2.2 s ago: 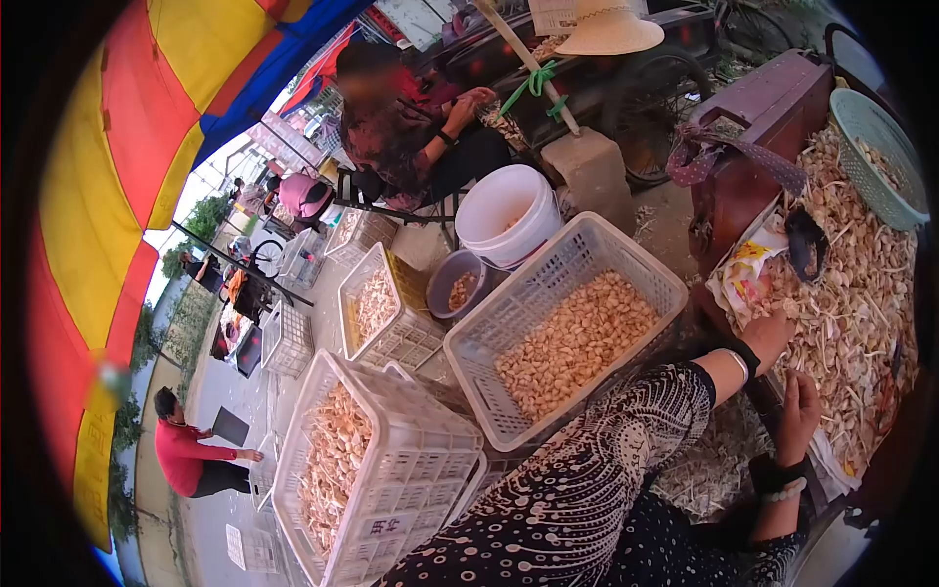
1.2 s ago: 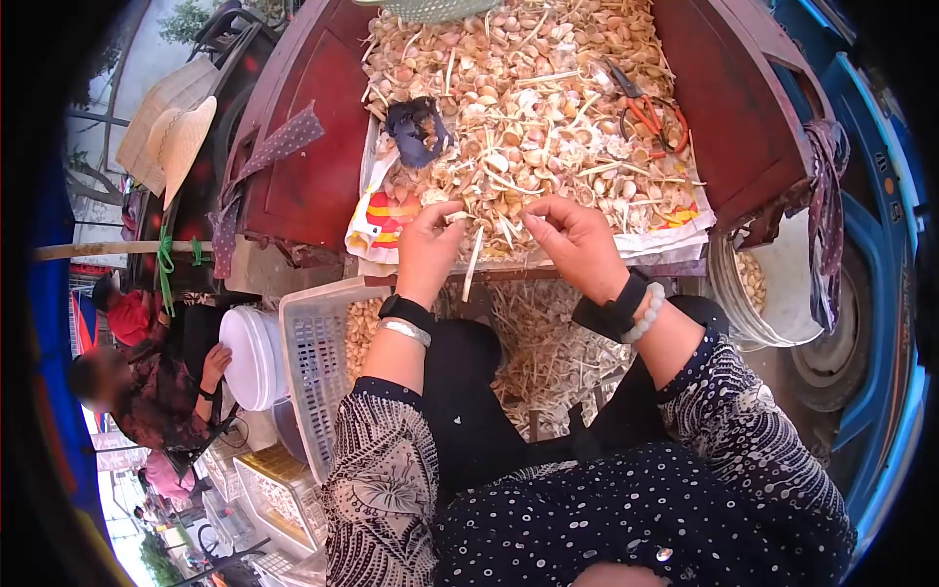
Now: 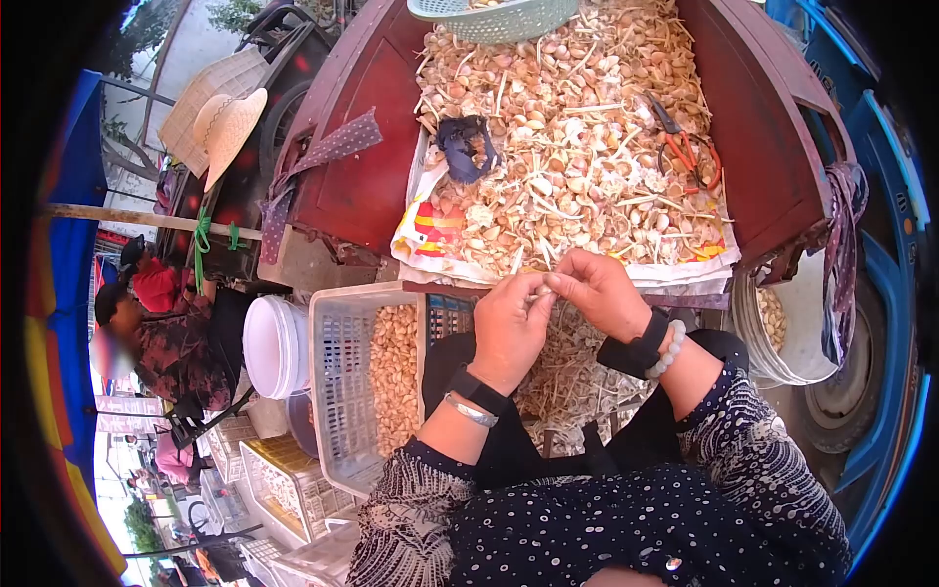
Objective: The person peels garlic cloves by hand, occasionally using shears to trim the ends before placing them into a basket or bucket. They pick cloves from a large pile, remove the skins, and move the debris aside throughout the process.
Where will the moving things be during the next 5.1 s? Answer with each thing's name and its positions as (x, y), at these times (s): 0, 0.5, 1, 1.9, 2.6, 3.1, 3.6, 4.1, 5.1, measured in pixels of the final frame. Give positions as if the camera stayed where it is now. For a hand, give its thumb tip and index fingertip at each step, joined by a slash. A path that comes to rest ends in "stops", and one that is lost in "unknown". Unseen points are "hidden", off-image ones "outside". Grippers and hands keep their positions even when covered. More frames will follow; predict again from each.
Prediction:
small pale garlic clove: (541, 286) (540, 317) (502, 43) hidden hidden hidden hidden hidden hidden
dry garlic stem: (515, 266) (515, 266) (515, 266) (523, 297) hidden hidden hidden hidden hidden
left hand: (550, 294)/(543, 279) (547, 325)/(544, 310) (490, 44)/(496, 52) (519, 273)/(519, 271) (540, 241)/(538, 230) (561, 257)/(562, 259) (584, 348)/(582, 340) (365, 383)/(362, 381) (546, 249)/(545, 239)
right hand: (550, 278)/(558, 285) (557, 286)/(550, 292) (580, 252)/(566, 259) (592, 265)/(595, 246) (595, 256)/(604, 249) (567, 273)/(566, 260) (736, 369)/(744, 362) (827, 326)/(843, 313) (582, 250)/(582, 249)

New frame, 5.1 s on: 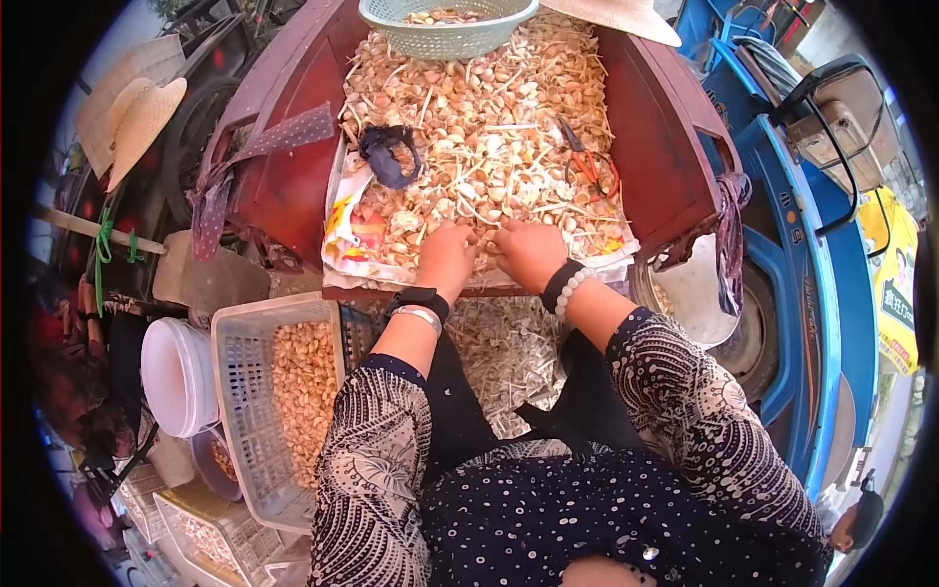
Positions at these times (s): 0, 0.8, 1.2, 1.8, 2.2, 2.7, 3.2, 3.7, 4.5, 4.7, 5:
pale garlic clove: hidden (534, 251) (517, 279) (445, 399) (431, 401) (443, 391) (469, 388) (471, 381) (504, 407) hidden hidden
left hand: (469, 250)/(468, 242) (534, 247)/(539, 248) (502, 284)/(508, 295) (426, 381)/(428, 388) (446, 403)/(440, 396) (454, 395)/(453, 386) (475, 395)/(473, 384) (478, 384)/(481, 373) (502, 395)/(508, 396) (489, 392)/(497, 390) (492, 390)/(500, 394)
right hand: (505, 249)/(505, 248) (540, 260)/(535, 251) (527, 298)/(524, 292) (449, 406)/(441, 397) (456, 411)/(454, 407) (466, 396)/(465, 387) (494, 389)/(491, 387) (521, 371)/(511, 365) (511, 404)/(511, 400) (507, 385)/(509, 385) (502, 384)/(506, 383)

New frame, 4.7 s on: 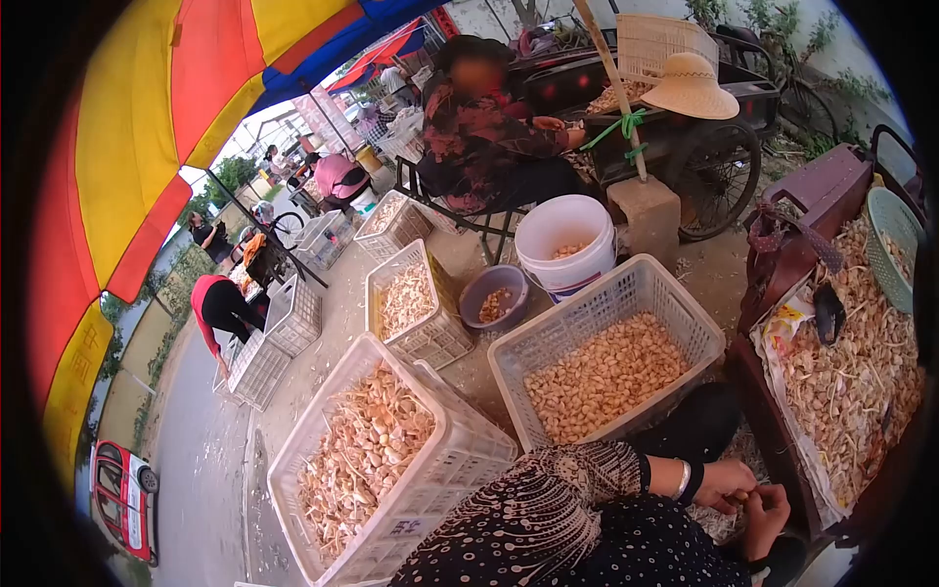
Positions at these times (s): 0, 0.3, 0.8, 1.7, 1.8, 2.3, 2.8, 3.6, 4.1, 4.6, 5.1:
pale garlic clove: hidden hidden hidden hidden hidden hidden (786, 493) (782, 520) (792, 505) (784, 444) (644, 337)
few peeled garlic cloves: hidden hidden hidden hidden hidden hidden (773, 498) (756, 531) (794, 574) hidden hidden
left hand: (753, 484)/(754, 489) (752, 486)/(749, 494) (751, 491)/(752, 490) (759, 486)/(760, 486) (760, 474)/(761, 473) (772, 511)/(782, 503) (789, 484)/(794, 488) (778, 521)/(788, 516) (792, 499)/(798, 498) (786, 430)/(787, 440) (646, 316)/(646, 307)
right hand: (756, 494)/(758, 495) (758, 490)/(760, 492) (759, 497)/(747, 505) (769, 493)/(765, 484) (772, 490)/(769, 480) (787, 490)/(766, 479) (798, 532)/(776, 514) (783, 527)/(772, 512) (806, 576)/(802, 564) (812, 582)/(808, 569) (827, 484)/(830, 479)

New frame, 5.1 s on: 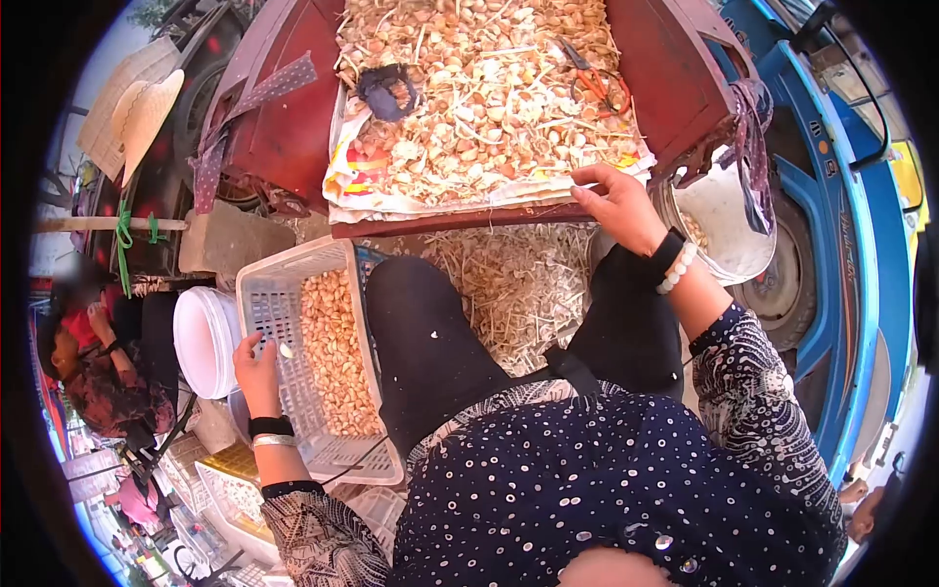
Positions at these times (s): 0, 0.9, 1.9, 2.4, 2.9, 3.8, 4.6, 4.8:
left hand: (264, 344)/(257, 337) (439, 160)/(426, 144) (464, 158)/(444, 145) (487, 171)/(469, 141) (474, 157)/(453, 154) (492, 166)/(471, 161) (462, 141)/(466, 132) (469, 142)/(473, 134)
right hand: (576, 192)/(575, 179) (504, 170)/(504, 158) (494, 144)/(489, 136) (485, 155)/(493, 159) (537, 135)/(535, 137) (497, 155)/(495, 149) (487, 156)/(486, 133) (493, 159)/(494, 139)

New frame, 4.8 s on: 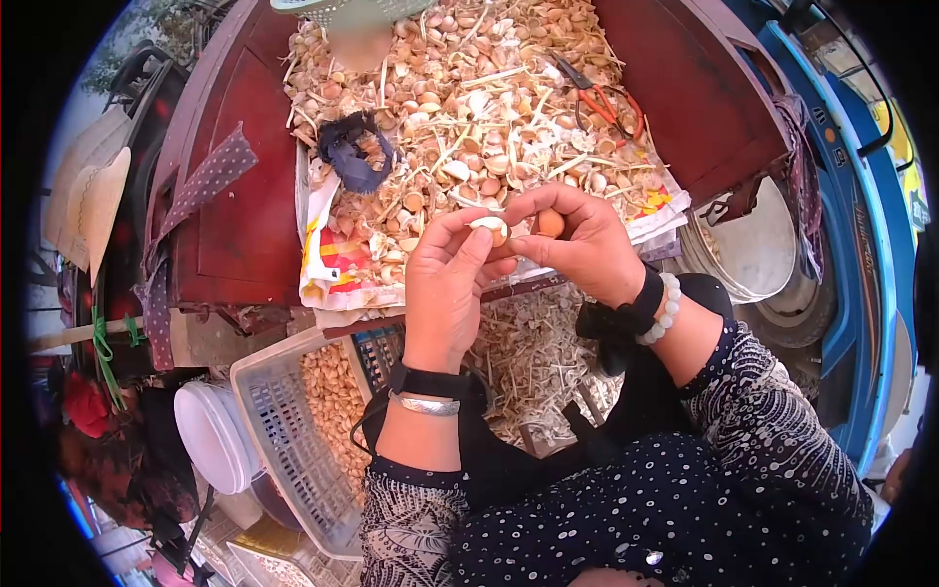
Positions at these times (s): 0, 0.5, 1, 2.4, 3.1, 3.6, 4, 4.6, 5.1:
white-skinned garlic clove: (490, 229) (619, 431) hidden (624, 550) (353, 462) hidden hidden hidden hidden
brownish garlic clove: (549, 223) (554, 208) (560, 194) (552, 242) (541, 442) (584, 467) (622, 488) (683, 518) (498, 263)
left hand: (481, 227)/(482, 211) (595, 461)/(628, 400) outside (607, 559)/(623, 522) (349, 462)/(348, 452) (320, 456)/(307, 443) (453, 241)/(445, 228) (470, 225)/(463, 214) (512, 268)/(505, 241)
right hand: (517, 246)/(513, 217) (581, 174)/(573, 172) (565, 196)/(543, 171) (571, 232)/(521, 220) (567, 451)/(511, 430) outside outside (693, 513)/(656, 528) (506, 265)/(519, 259)

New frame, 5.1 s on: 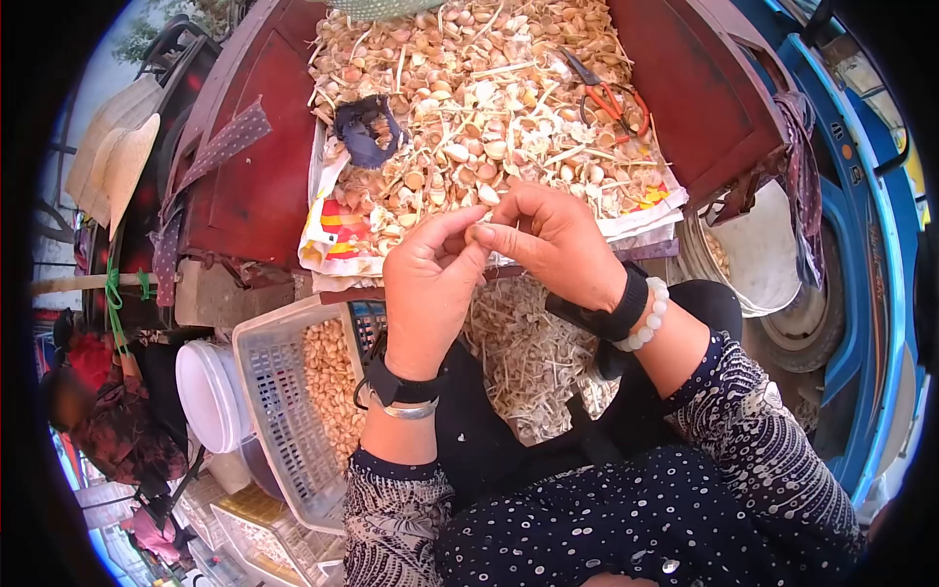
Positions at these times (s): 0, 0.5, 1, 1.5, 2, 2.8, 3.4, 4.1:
brownish garlic clove: (475, 233) (459, 279) (490, 332) (796, 324) hidden hidden hidden hidden
left hand: (487, 239)/(484, 214) (478, 291)/(477, 258) (488, 330)/(497, 312) (800, 331)/(791, 312) (659, 271)/(659, 243) (477, 334)/(471, 313) (401, 228)/(403, 210) (402, 202)/(398, 194)
right hand: (482, 235)/(497, 233) (498, 230)/(498, 234) (499, 247)/(484, 274) (484, 240)/(474, 242) (575, 212)/(549, 226) (503, 264)/(433, 293) (490, 208)/(490, 187) (518, 155)/(499, 148)

